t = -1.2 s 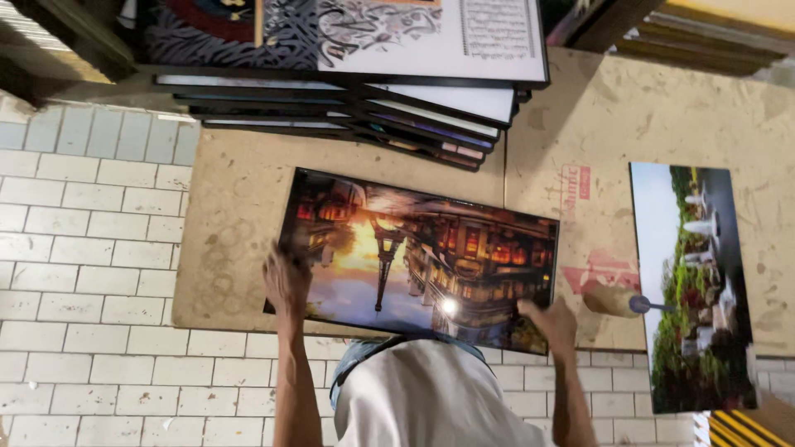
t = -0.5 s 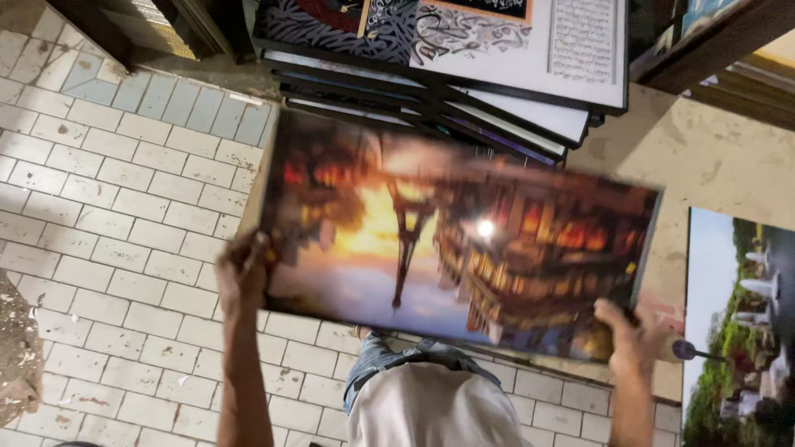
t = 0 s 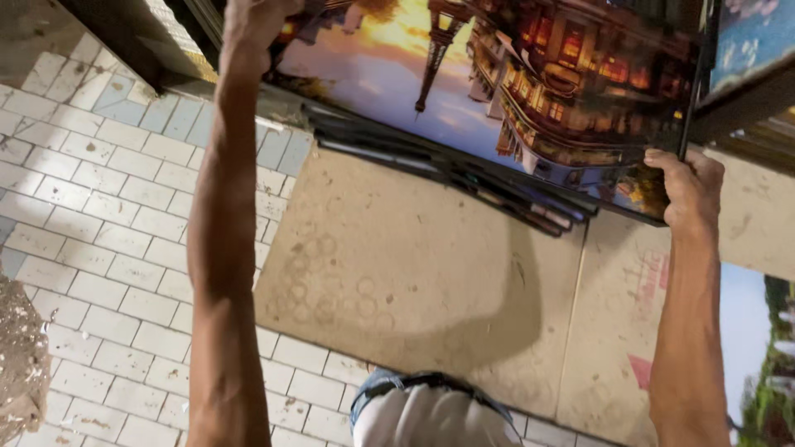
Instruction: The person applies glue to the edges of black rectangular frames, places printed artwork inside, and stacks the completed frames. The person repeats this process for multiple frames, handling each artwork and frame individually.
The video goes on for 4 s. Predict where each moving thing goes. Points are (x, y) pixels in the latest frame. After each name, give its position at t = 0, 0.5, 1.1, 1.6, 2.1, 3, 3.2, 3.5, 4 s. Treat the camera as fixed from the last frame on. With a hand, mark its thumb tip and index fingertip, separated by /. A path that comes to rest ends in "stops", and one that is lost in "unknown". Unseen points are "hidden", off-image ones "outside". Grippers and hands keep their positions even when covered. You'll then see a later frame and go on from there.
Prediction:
framed Eiffel Tower picture: (491, 62) (497, 71) (475, 95) (470, 95) (533, 101) hidden hidden hidden hidden
left hand: (305, 7)/(293, 20) (302, 32)/(293, 38) (311, 39)/(305, 42) (303, 42)/(299, 42) (225, 107)/(219, 101) outside outside outside outside
right hand: (652, 159)/(656, 153) (664, 184)/(666, 192) (610, 218)/(626, 211) (606, 221)/(628, 226) (600, 275)/(611, 277) outside outside outside outside

